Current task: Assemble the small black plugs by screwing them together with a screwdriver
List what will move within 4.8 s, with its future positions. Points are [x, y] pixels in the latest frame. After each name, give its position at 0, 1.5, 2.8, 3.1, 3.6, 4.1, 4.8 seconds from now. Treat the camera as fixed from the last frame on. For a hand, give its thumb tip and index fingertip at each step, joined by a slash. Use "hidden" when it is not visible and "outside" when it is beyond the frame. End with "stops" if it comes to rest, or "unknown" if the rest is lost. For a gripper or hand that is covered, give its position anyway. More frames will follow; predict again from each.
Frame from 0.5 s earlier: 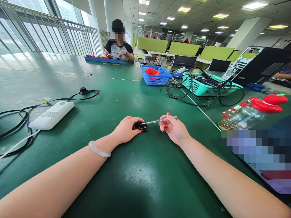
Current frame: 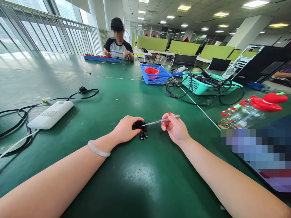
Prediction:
slim screwdriver with clear handle: [162, 121] [164, 127] [166, 124] [163, 126] [167, 124] [166, 128] [165, 125]
small black plug housing: [139, 125] [141, 126] [147, 125] [146, 124] [145, 127] [143, 128] [139, 127]
left hand: [140, 130]/[144, 121] [140, 130]/[145, 120] [141, 128]/[144, 118] [142, 129]/[147, 120] [145, 132]/[148, 118] stops
right hand: [168, 112]/[164, 119] [161, 123]/[159, 130] [165, 119]/[162, 126] [162, 123]/[160, 128] [167, 118]/[164, 125] [167, 120]/[162, 129] [168, 118]/[163, 125]

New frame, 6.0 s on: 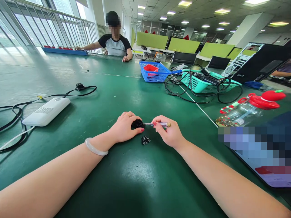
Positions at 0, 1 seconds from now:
slim screwdriver with clear handle: [158, 124] [162, 115]
left hand: [143, 129]/[142, 121] [139, 120]/[142, 113]
right hand: [155, 122]/[153, 126] [171, 110]/[164, 115]

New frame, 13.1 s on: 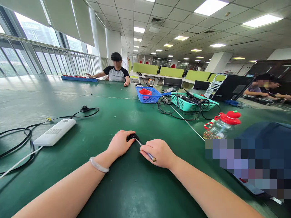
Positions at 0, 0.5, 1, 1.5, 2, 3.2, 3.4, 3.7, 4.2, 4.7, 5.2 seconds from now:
slim screwdriver with clear handle: [145, 151] [145, 150] [145, 150] [145, 150] [145, 150] [143, 150] [144, 150] [143, 150] [140, 148] [139, 148] [141, 148]
right hand: [143, 151]/[144, 152] [141, 151]/[143, 152] [141, 151]/[143, 152] [141, 151]/[143, 152] [141, 151]/[143, 153] [143, 153]/[139, 151] [142, 152]/[140, 150] [142, 152]/[141, 153] [141, 152]/[137, 149] [139, 152]/[137, 148] [141, 150]/[139, 147]

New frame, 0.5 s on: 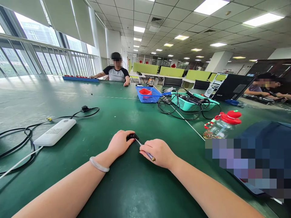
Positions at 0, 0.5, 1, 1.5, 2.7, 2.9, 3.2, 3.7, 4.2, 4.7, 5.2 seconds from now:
slim screwdriver with clear handle: [145, 150] [145, 150] [145, 150] [145, 150] [143, 150] [144, 150] [143, 150] [140, 148] [139, 148] [141, 148] [144, 146]
right hand: [142, 151]/[143, 152] [141, 151]/[143, 152] [142, 151]/[143, 152] [141, 151]/[143, 153] [143, 153]/[139, 151] [142, 152]/[140, 150] [142, 152]/[141, 153] [141, 152]/[137, 148] [139, 151]/[137, 148] [141, 149]/[139, 147] [140, 148]/[143, 146]

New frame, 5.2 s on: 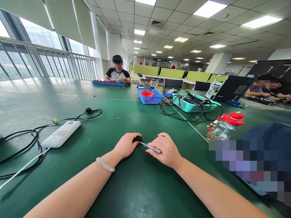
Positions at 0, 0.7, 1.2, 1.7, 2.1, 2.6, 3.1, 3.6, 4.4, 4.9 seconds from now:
slim screwdriver with clear handle: [150, 147] [147, 149] [147, 149] [149, 150] [145, 153] [147, 151] [148, 152] [147, 151] [149, 148] [154, 137]
right hand: [147, 149]/[149, 147] [147, 151]/[144, 151] [147, 152]/[143, 148] [148, 152]/[146, 150] [146, 155]/[142, 153] [145, 154]/[145, 150] [149, 154]/[147, 155] [148, 154]/[147, 156] [149, 151]/[145, 150] [155, 135]/[156, 138]

